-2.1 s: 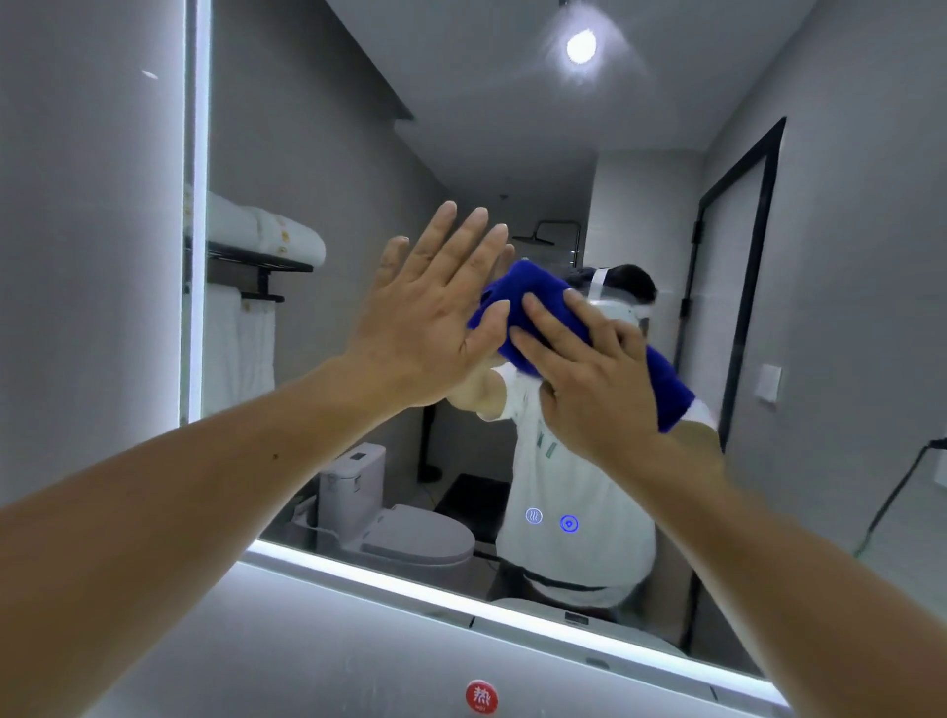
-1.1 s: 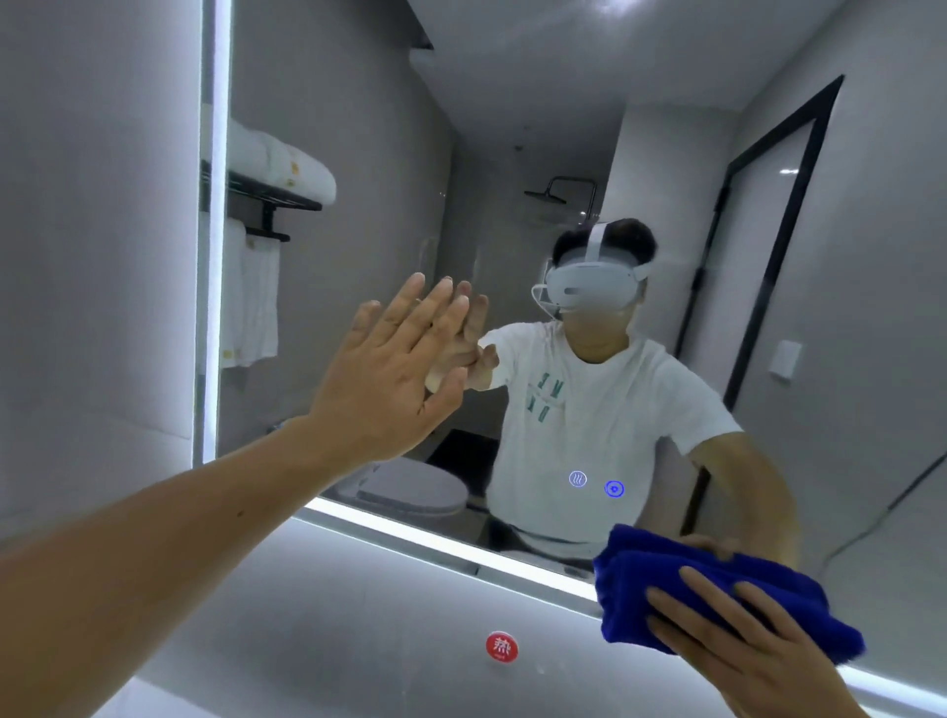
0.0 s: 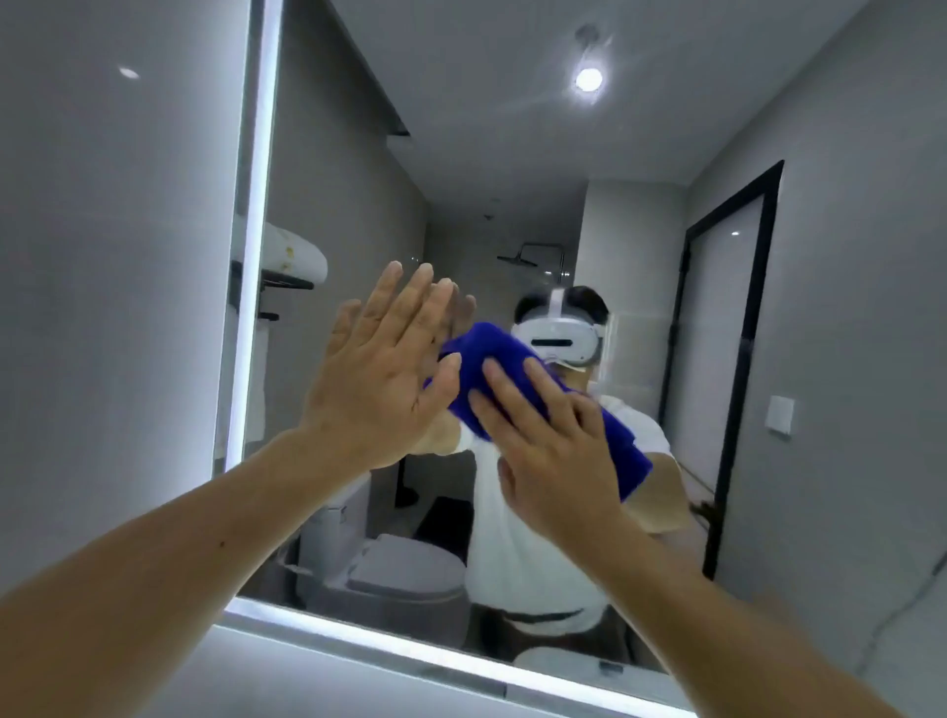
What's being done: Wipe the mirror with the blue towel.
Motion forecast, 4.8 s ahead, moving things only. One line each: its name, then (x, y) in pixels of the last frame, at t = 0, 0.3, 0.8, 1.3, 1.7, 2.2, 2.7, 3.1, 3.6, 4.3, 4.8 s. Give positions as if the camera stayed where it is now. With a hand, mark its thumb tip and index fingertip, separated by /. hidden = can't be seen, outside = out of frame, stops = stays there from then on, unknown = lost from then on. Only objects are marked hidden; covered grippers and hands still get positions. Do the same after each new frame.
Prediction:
blue towel: (539, 410) (519, 496) (716, 217) (641, 270) (674, 98) (555, 196) (667, 47) (526, 157) (809, 17) (577, 156) (886, 37)
left hand: (449, 351)/(436, 279) (489, 342)/(473, 263) (542, 249)/(519, 164) (521, 190)/(508, 106) (500, 94)/outside (520, 64)/outside (458, 42)/outside (503, 46)/outside (469, 21)/outside (525, 7)/outside outside
right hand: (508, 441)/(482, 387) (504, 536)/(456, 502) (664, 234)/(676, 165) (614, 307)/(592, 244) (628, 91)/(663, 6) (510, 235)/(479, 164) (627, 38)/outside (455, 181)/(442, 124) outside (538, 183)/(521, 140) (851, 9)/outside

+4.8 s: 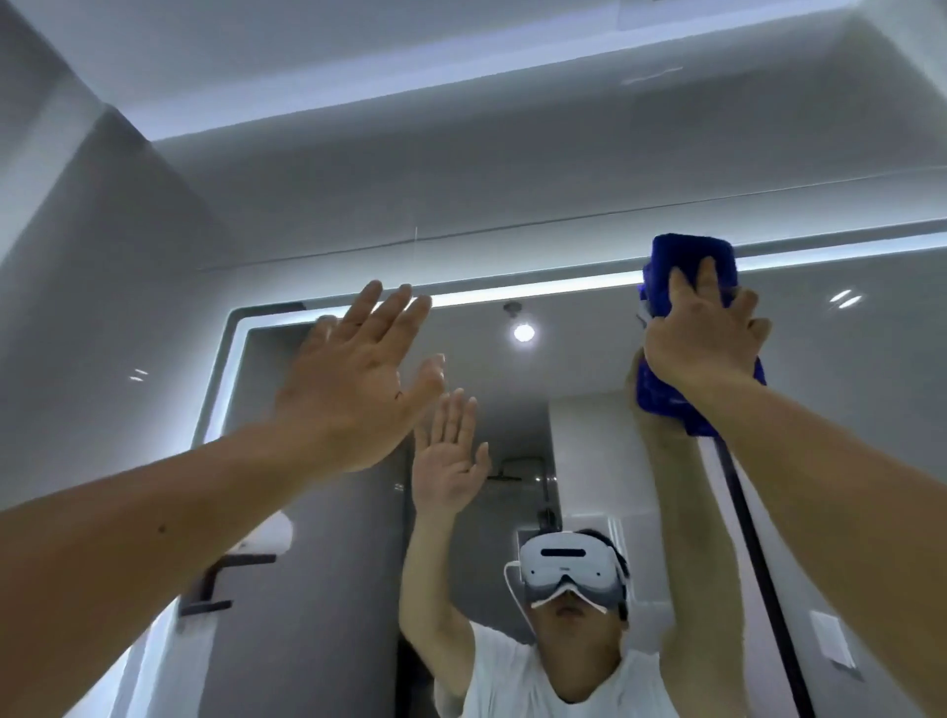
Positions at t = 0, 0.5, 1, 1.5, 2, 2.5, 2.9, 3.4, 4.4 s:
blue towel: (700, 332) (380, 485) (496, 377) (320, 589) (430, 350) (281, 521) (409, 357) (220, 409) (231, 594)
left hand: (434, 351)/(423, 287) (280, 435)/(297, 368) (188, 420)/(215, 350) (206, 449)/(227, 381) (203, 421)/(217, 358) (190, 437)/(223, 374) (186, 424)/(206, 364) (83, 432)/(120, 366) (89, 545)/(133, 468)
right hand: (665, 319)/(680, 271) (335, 533)/(305, 480) (473, 378)/(479, 322) (307, 664)/(246, 614) (408, 348)/(409, 296) (244, 568)/(213, 530) (385, 353)/(379, 313) (176, 415)/(142, 401) (174, 659)/(138, 610)

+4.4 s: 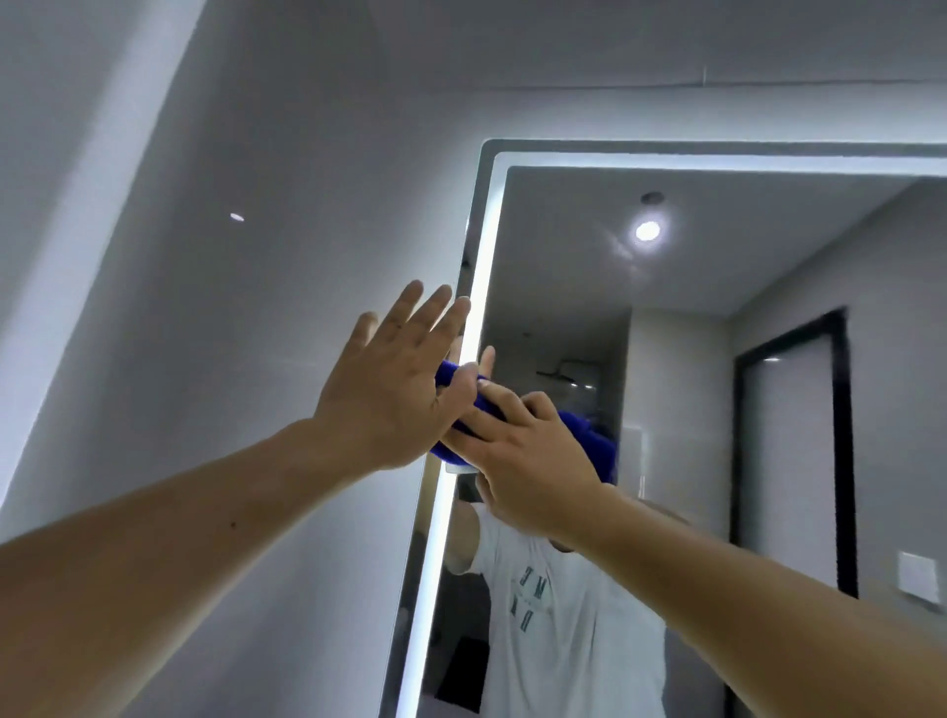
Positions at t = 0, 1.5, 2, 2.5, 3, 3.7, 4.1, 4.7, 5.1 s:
blue towel: (524, 429) (479, 679) (522, 427) outside (480, 613) outside outside outside outside
left hand: (474, 356)/(465, 291) (449, 414)/(437, 333) (420, 465)/(409, 386) (380, 570)/(365, 477) (364, 589)/(350, 497) outside/(447, 600) outside/(442, 610) (696, 712)/(632, 583) (727, 709)/(669, 585)
right hand: (473, 473)/(440, 426) outside (491, 446)/(468, 402) outside (457, 666)/(407, 638) outside outside outside outside

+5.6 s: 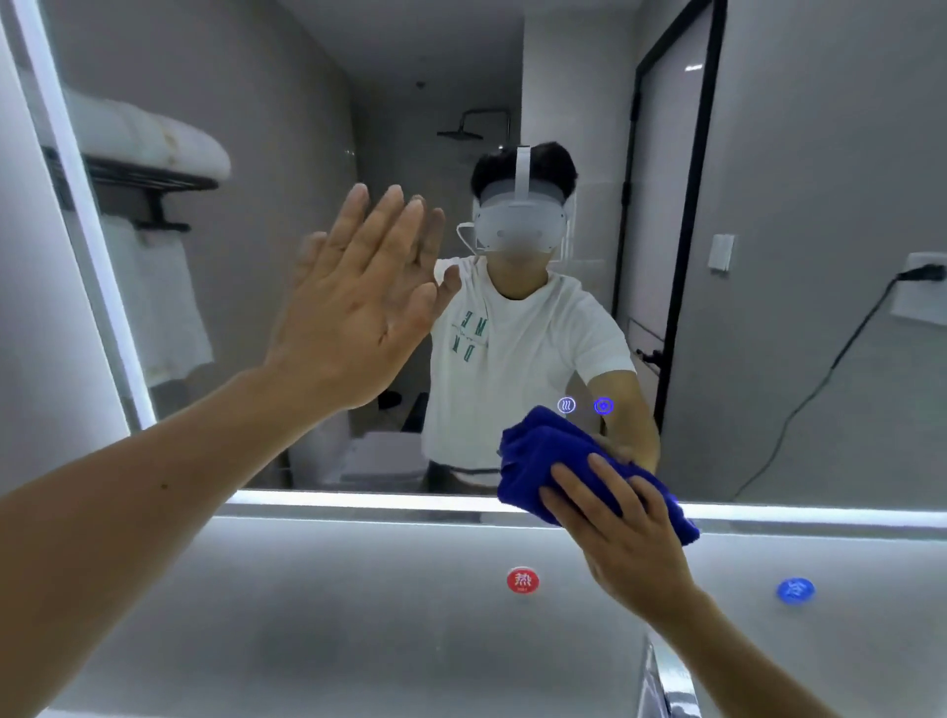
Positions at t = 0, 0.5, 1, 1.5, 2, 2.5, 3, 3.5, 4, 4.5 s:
blue towel: (592, 481) (519, 490) (533, 495) (328, 448) (269, 147) (326, 442) (233, 128) (294, 318) (120, 55) (92, 80)
left hand: (428, 278)/(407, 199) (515, 284)/(497, 204) (429, 263)/(408, 178) (123, 263)/(112, 175) outside outside outside outside outside (91, 56)/outside
right hand: (591, 509)/(553, 476) (510, 525)/(471, 486) (531, 547)/(480, 501) (331, 508)/(271, 462) (239, 168)/(207, 100) (311, 485)/(278, 473) (211, 163)/(164, 78) (306, 363)/(229, 330) (66, 70)/outside (101, 106)/(127, 28)

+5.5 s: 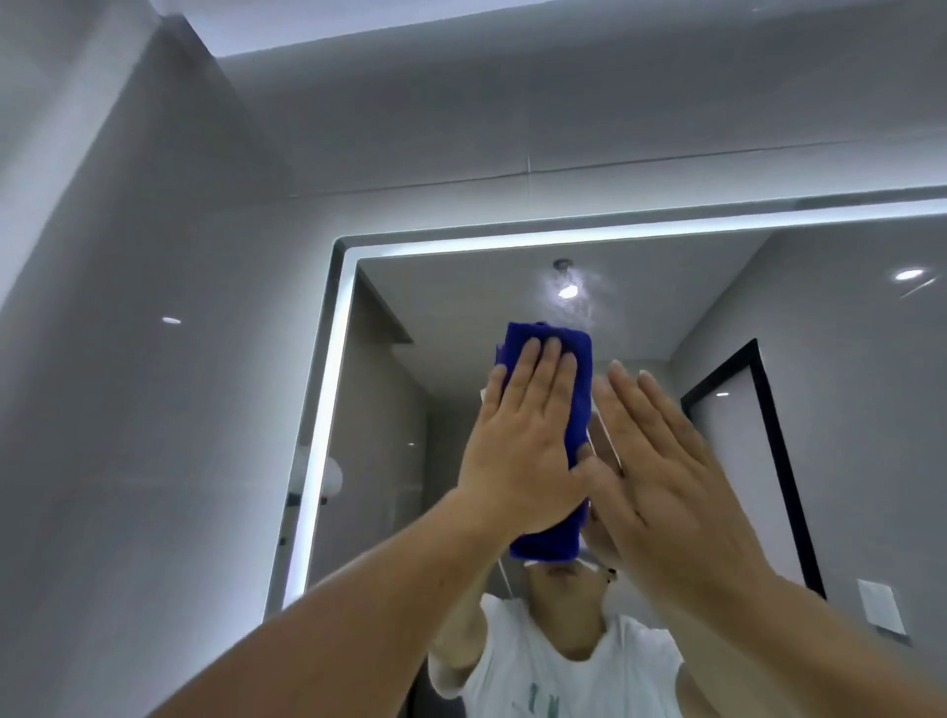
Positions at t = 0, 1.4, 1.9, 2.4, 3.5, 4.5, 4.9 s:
blue towel: (545, 440) (515, 298) (628, 406) (680, 327) (349, 540) (373, 310) (359, 284)
left hand: (587, 442)/(565, 357) (554, 276)/(525, 220) (669, 412)/(674, 324) (732, 325)/(722, 249) (375, 572)/(367, 484) (408, 290)/(381, 238) (378, 260)/(354, 215)
right hand: (594, 460)/(599, 382) (697, 341)/(704, 269) (672, 299)/(671, 242) (779, 310)/(780, 236) (476, 356)/(489, 289) (393, 336)/(402, 276) (397, 323)/(411, 264)

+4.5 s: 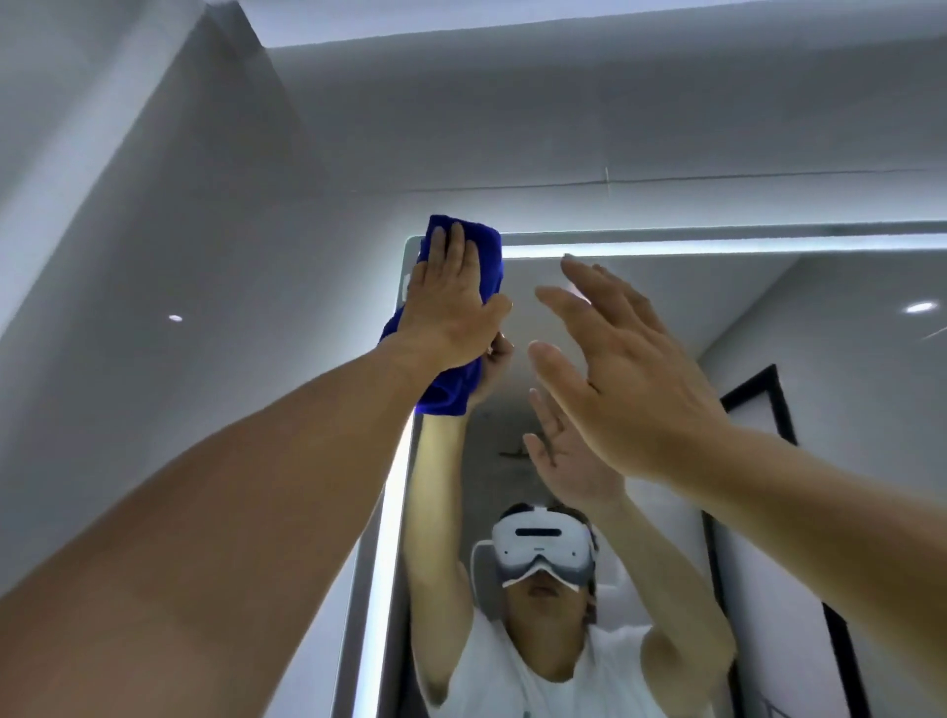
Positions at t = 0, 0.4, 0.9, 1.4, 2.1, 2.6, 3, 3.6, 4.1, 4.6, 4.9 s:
blue towel: (450, 314) (431, 286) (421, 409) (426, 285) outside outside outside (469, 667) (499, 358) (519, 286) (562, 356)
left hand: (492, 295)/(462, 238) (457, 262)/(431, 214) (450, 392)/(425, 321) (459, 276)/(430, 217) outside/(426, 664) outside outside (533, 682)/(545, 582) (526, 356)/(522, 281) (552, 285)/(538, 218) (597, 352)/(591, 281)
right hand: (530, 341)/(531, 278) (536, 328)/(538, 265) (478, 338)/(487, 273) (500, 351)/(511, 285) (431, 467)/(443, 395) (427, 659)/(432, 562) (465, 684)/(463, 581) (515, 524)/(505, 440) (575, 444)/(561, 369) (624, 433)/(608, 366) (645, 422)/(628, 354)

